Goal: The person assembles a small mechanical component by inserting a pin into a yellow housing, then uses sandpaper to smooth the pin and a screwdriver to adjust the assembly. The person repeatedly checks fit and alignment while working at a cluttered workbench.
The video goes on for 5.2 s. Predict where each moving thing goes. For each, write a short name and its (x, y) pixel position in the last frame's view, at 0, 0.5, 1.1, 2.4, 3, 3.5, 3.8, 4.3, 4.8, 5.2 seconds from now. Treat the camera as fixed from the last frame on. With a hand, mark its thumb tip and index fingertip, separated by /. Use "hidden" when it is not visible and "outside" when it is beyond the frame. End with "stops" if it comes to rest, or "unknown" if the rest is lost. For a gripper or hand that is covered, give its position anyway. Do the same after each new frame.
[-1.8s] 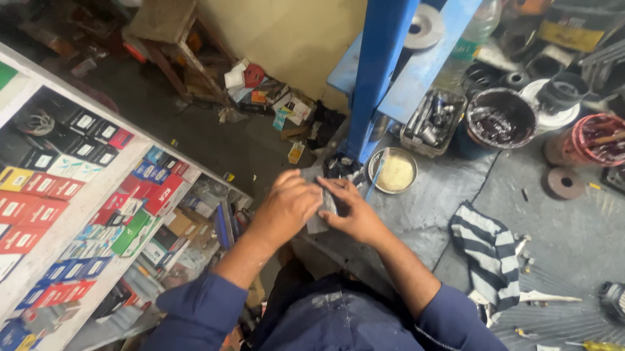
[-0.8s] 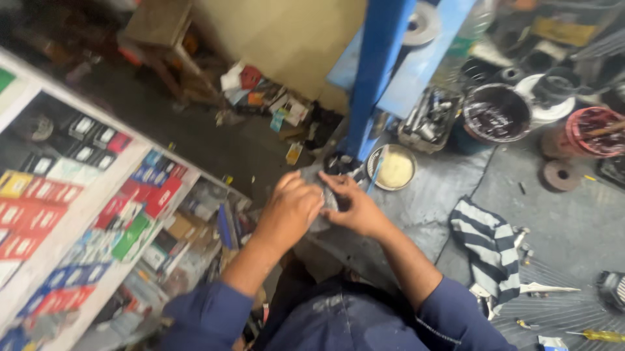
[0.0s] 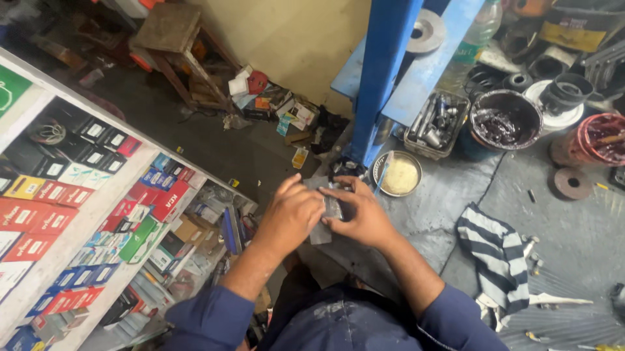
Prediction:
small grey pin: hidden hidden hidden (340, 278) outside outside outside outside outside outside
left hand: (321, 211)/(320, 208) (319, 213)/(317, 210) (320, 211)/(317, 209) (332, 279)/(332, 272) outside outside outside outside outside outside
right hand: (325, 223)/(320, 186) (327, 226)/(322, 188) (326, 226)/(323, 188) (349, 291)/(350, 263) outside outside outside outside outside outside

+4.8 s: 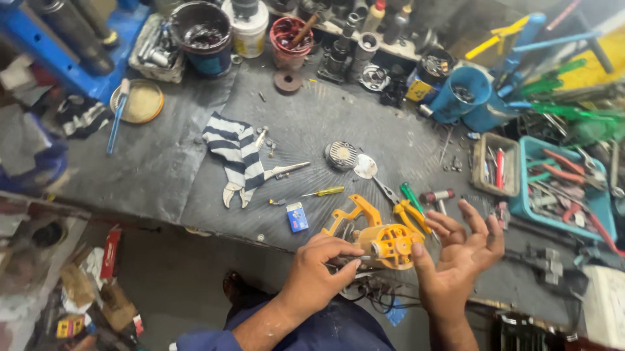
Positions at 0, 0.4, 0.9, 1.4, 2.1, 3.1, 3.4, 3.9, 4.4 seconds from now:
small grey pin: (362, 257) (369, 248) (365, 246) (367, 248) (365, 248) (364, 244) (364, 241) hidden hidden
yellow power tool housing: (379, 239) (379, 239) (379, 239) (370, 238) (371, 237) (363, 234) (362, 234) (358, 235) (357, 234)
left hand: (356, 263)/(359, 252) (365, 255)/(364, 247) (361, 253)/(359, 244) (363, 254)/(361, 247) (359, 252)/(357, 241) (358, 252)/(357, 243) (361, 248)/(356, 240) (362, 250)/(357, 245) (363, 254)/(360, 252)
right hand: (413, 242)/(491, 214) (418, 233)/(449, 202) (412, 234)/(426, 207) (404, 237)/(413, 215) (398, 236)/(404, 216) (373, 268)/(368, 235) (374, 266)/(369, 236) (372, 261)/(369, 236) (371, 258)/(368, 236)

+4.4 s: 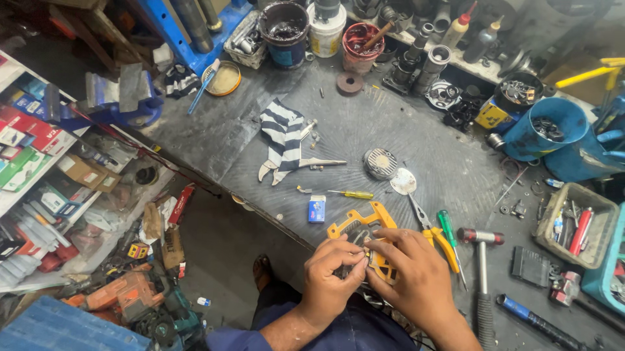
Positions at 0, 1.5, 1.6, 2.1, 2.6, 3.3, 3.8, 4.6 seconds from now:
left hand: (364, 261)/(361, 258) (364, 264)/(365, 256) (364, 263)/(365, 256) (363, 266)/(365, 255) (363, 266)/(366, 256) (360, 264)/(364, 255) (344, 226)/(350, 219) (320, 138)/(318, 129)

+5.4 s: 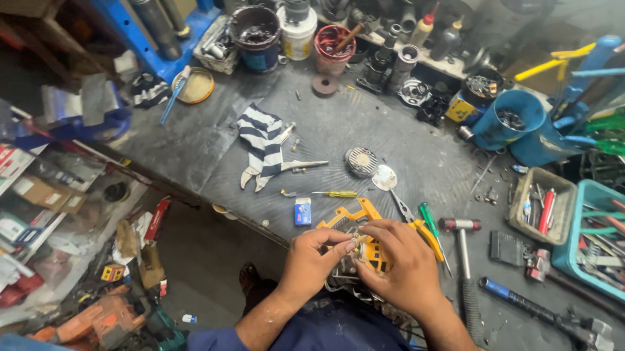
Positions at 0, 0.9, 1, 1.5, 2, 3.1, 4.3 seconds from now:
green-handled screwdriver: (431, 225) (431, 225) (431, 225) (431, 225) (431, 225) (431, 225) (409, 180)
left hand: (350, 245)/(349, 237) (350, 255)/(348, 249) (350, 254)/(348, 248) (350, 255)/(350, 250) (353, 255)/(352, 251) (333, 254)/(341, 257) (399, 182)/(397, 175)
right hand: (360, 262)/(364, 230) (360, 262)/(362, 238) (360, 262)/(362, 237) (361, 263)/(362, 238) (361, 263)/(362, 239) (357, 264)/(362, 250) (355, 263)/(360, 251)

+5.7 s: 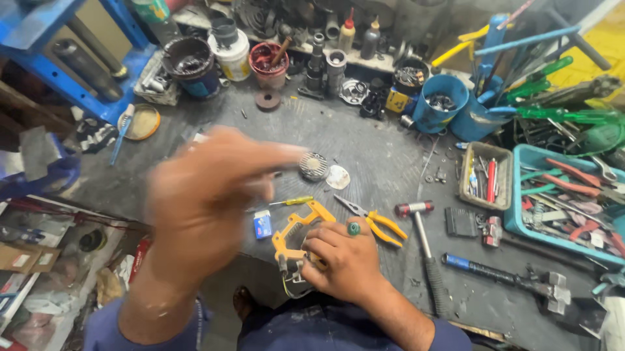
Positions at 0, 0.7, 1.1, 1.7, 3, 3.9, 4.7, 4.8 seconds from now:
yellow power tool housing: (307, 240) (308, 261) hidden hidden (311, 258) (305, 257) (303, 240) (303, 240)
green-handled screwdriver: (353, 229) (352, 228) hidden hidden (355, 227) (355, 226) (254, 232) (244, 254)
left hand: (279, 192)/(291, 173) (321, 229)/(315, 227) (338, 239)/(337, 229) (351, 223)/(351, 219) (355, 220)/(357, 211) (347, 221)/(360, 213) (252, 245)/(252, 215) (243, 269)/(240, 244)
right hand: (307, 261)/(309, 251) (305, 264)/(312, 252) (299, 265)/(302, 226) (299, 266)/(301, 228) (303, 262)/(311, 249) (306, 263)/(305, 243) stops

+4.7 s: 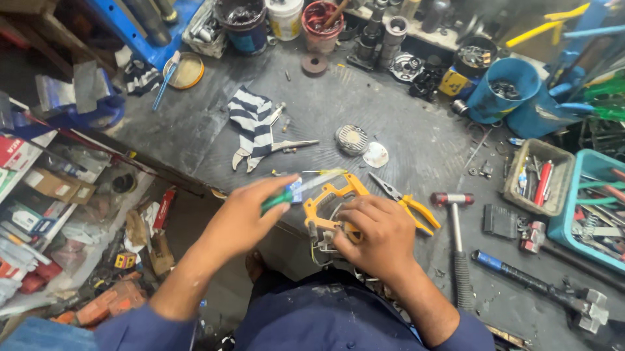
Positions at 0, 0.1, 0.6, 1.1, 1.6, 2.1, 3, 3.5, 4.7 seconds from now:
yellow power tool housing: (340, 211) (340, 210) (332, 206) (330, 203) (335, 204) (333, 205) stops
green-handled screwdriver: (291, 194) (277, 215) (285, 231) (291, 228) (288, 221) (287, 220) (286, 217) stops
left hand: (287, 207)/(291, 177) (275, 229)/(274, 204) (279, 241)/(281, 224) (285, 234)/(288, 220) (287, 231)/(276, 217) (292, 229)/(283, 207) (255, 217)/(262, 196) (243, 214)/(245, 195) (246, 212)/(249, 196)

